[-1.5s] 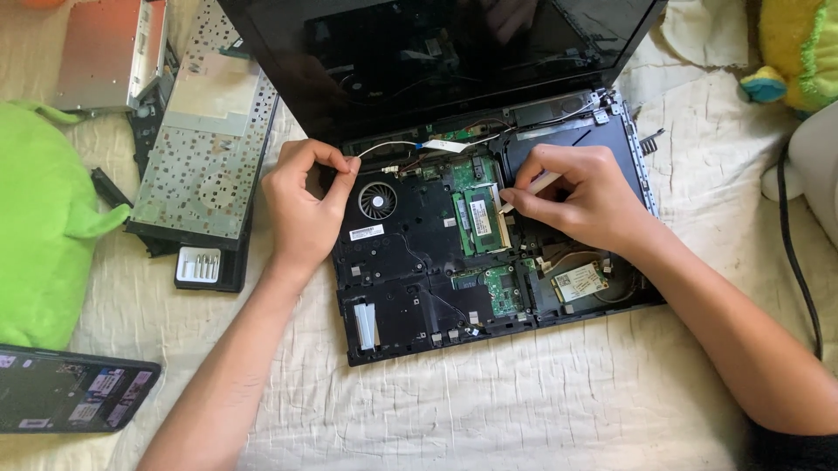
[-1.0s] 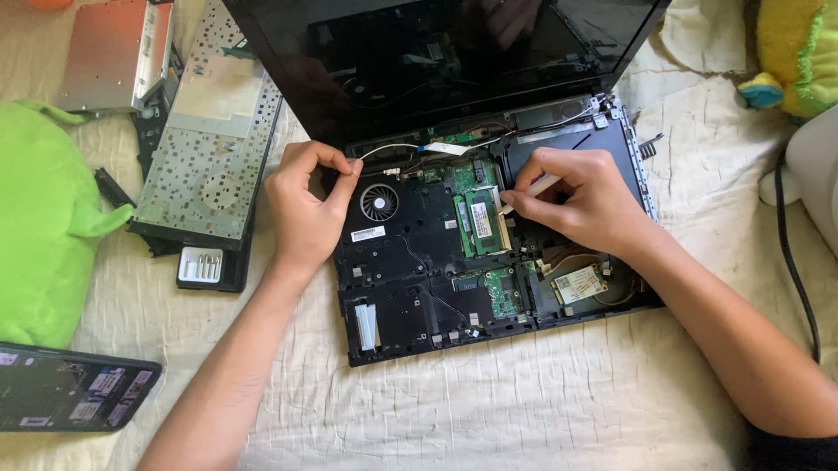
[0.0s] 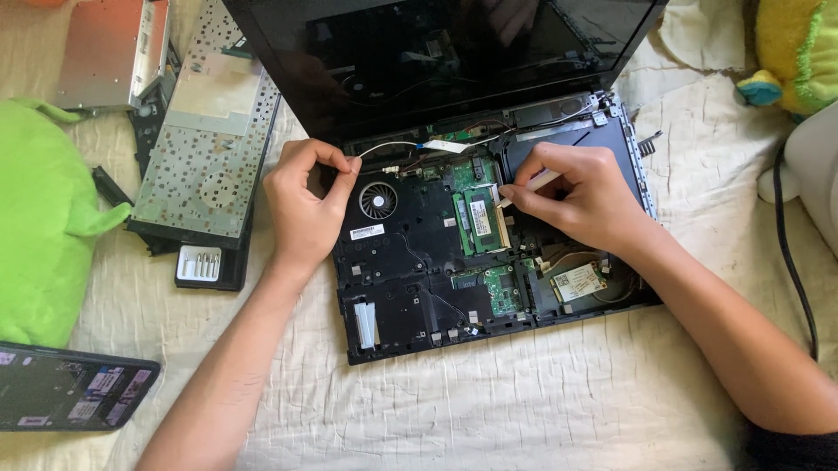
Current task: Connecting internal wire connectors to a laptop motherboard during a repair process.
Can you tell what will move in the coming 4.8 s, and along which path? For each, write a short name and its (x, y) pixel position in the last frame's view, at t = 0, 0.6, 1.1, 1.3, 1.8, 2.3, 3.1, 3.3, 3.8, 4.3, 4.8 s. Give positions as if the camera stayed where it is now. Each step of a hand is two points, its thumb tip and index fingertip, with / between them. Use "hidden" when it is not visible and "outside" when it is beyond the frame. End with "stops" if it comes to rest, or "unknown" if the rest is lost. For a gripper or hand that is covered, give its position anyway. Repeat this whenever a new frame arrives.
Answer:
right hand: (504, 190)/(513, 190) (505, 189)/(513, 187) (505, 183)/(514, 181) (504, 183)/(512, 182) (503, 183)/(512, 179) (505, 180)/(515, 178) (506, 176)/(515, 175) stops

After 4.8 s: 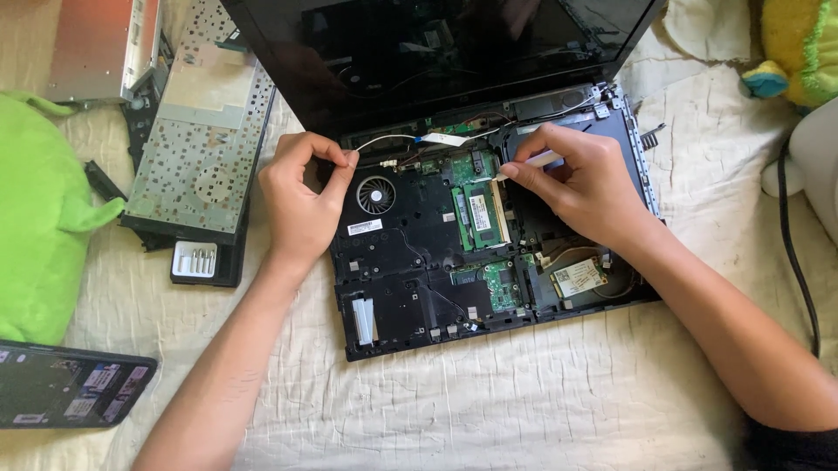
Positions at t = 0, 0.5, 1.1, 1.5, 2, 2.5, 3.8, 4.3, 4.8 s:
white pen-shaped tool: (537, 161) (528, 164) (518, 168) (529, 162) (528, 153) (529, 150) (522, 151) (515, 146) (510, 155)
right hand: (507, 166)/(516, 165) (499, 165)/(510, 177) (501, 175)/(490, 144) (514, 158)/(508, 129) (507, 155)/(505, 129) (504, 149)/(506, 132) (498, 151)/(502, 139) (496, 148)/(499, 137) (493, 156)/(485, 156)

